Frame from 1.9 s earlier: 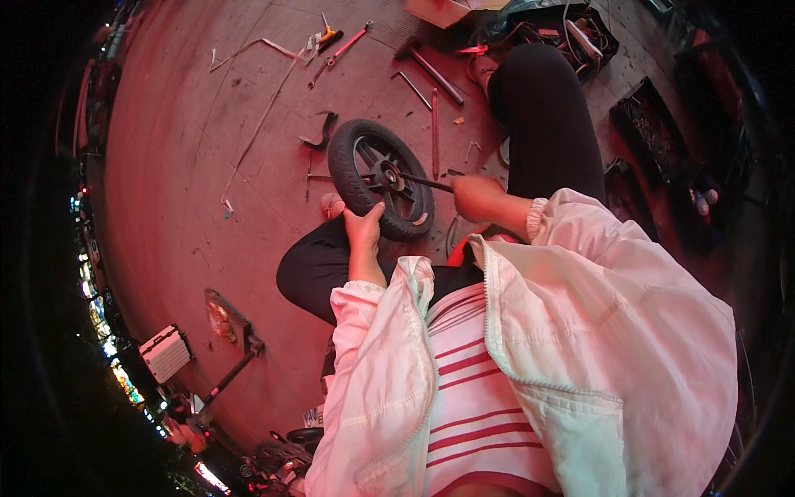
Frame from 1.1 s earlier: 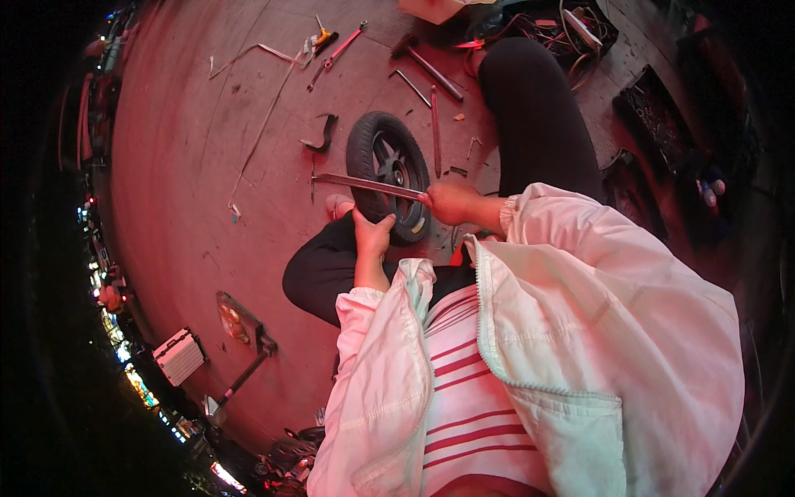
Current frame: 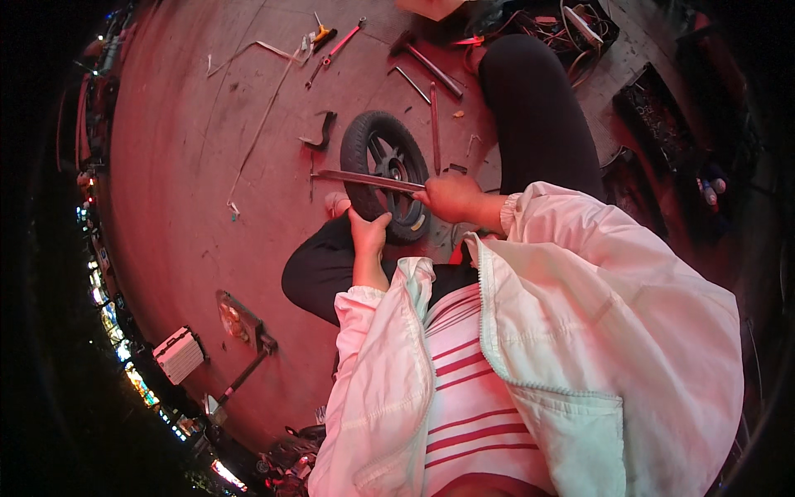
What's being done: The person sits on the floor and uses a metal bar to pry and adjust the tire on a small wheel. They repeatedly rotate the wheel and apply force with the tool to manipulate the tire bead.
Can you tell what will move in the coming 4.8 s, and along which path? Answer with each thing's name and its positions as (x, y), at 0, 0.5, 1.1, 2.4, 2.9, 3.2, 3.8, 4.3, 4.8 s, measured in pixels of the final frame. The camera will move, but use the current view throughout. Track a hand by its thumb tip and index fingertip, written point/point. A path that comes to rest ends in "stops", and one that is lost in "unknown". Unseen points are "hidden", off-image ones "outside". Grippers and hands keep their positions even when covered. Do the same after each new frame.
flat metal pry bar: (373, 181) (378, 180) (378, 171) (402, 165) (394, 183) (396, 185) (394, 192) (396, 189) (398, 185)
left hand: (389, 212)/(362, 194) (390, 204)/(364, 192) (387, 207)/(364, 196) (372, 200)/(347, 192) (371, 201)/(347, 195) (372, 204)/(347, 197) stops
right hand: (417, 198)/(437, 198) (418, 198)/(433, 196) (417, 187)/(431, 187) (430, 178)/(446, 180) (429, 188)/(446, 190) (428, 189)/(445, 192) (424, 196)/(445, 199) (426, 193)/(445, 196) (430, 187)/(446, 183)

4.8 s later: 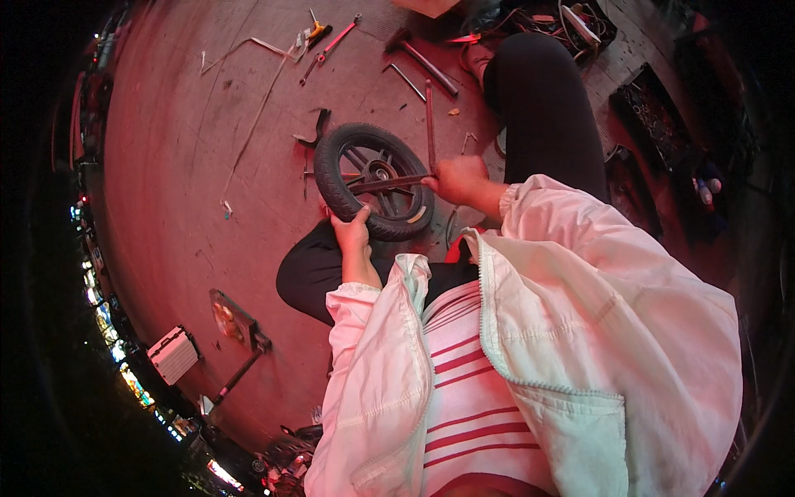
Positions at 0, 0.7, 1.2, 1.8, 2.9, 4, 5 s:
small spoked wheel with black tire: (374, 181) (381, 179) (382, 181) (380, 179) (380, 154) (381, 166) (381, 162)
flat metal pry bar: (394, 183) (390, 179) (389, 171) (397, 177) (421, 184) (409, 182) (413, 171)
left hand: (367, 207)/(345, 201) (383, 225)/(350, 207) (385, 234)/(352, 215) (380, 227)/(348, 212) (400, 192)/(373, 178) (384, 185)/(361, 189) (376, 183)/(364, 183)
right hand: (425, 185)/(442, 181) (413, 141)/(416, 142) (403, 147)/(405, 143) (417, 164)/(420, 152) (456, 191)/(456, 199) (443, 199)/(436, 206) (442, 185)/(456, 182)

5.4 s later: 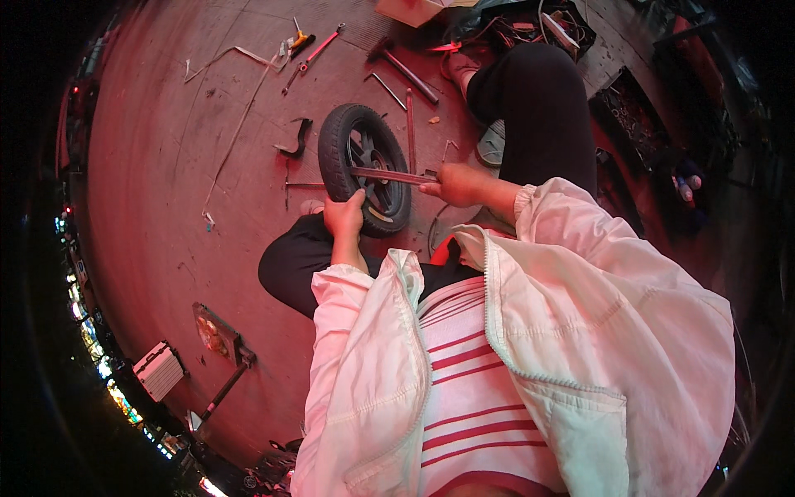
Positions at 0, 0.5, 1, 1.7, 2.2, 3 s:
left hand: (361, 191)/(347, 189) (356, 197)/(343, 196) (372, 218)/(348, 211) stops
right hand: (420, 190)/(443, 191) (441, 176)/(453, 176) (415, 157)/(418, 155) (403, 163)/(405, 165) (396, 172)/(402, 171) (386, 181)/(389, 175)

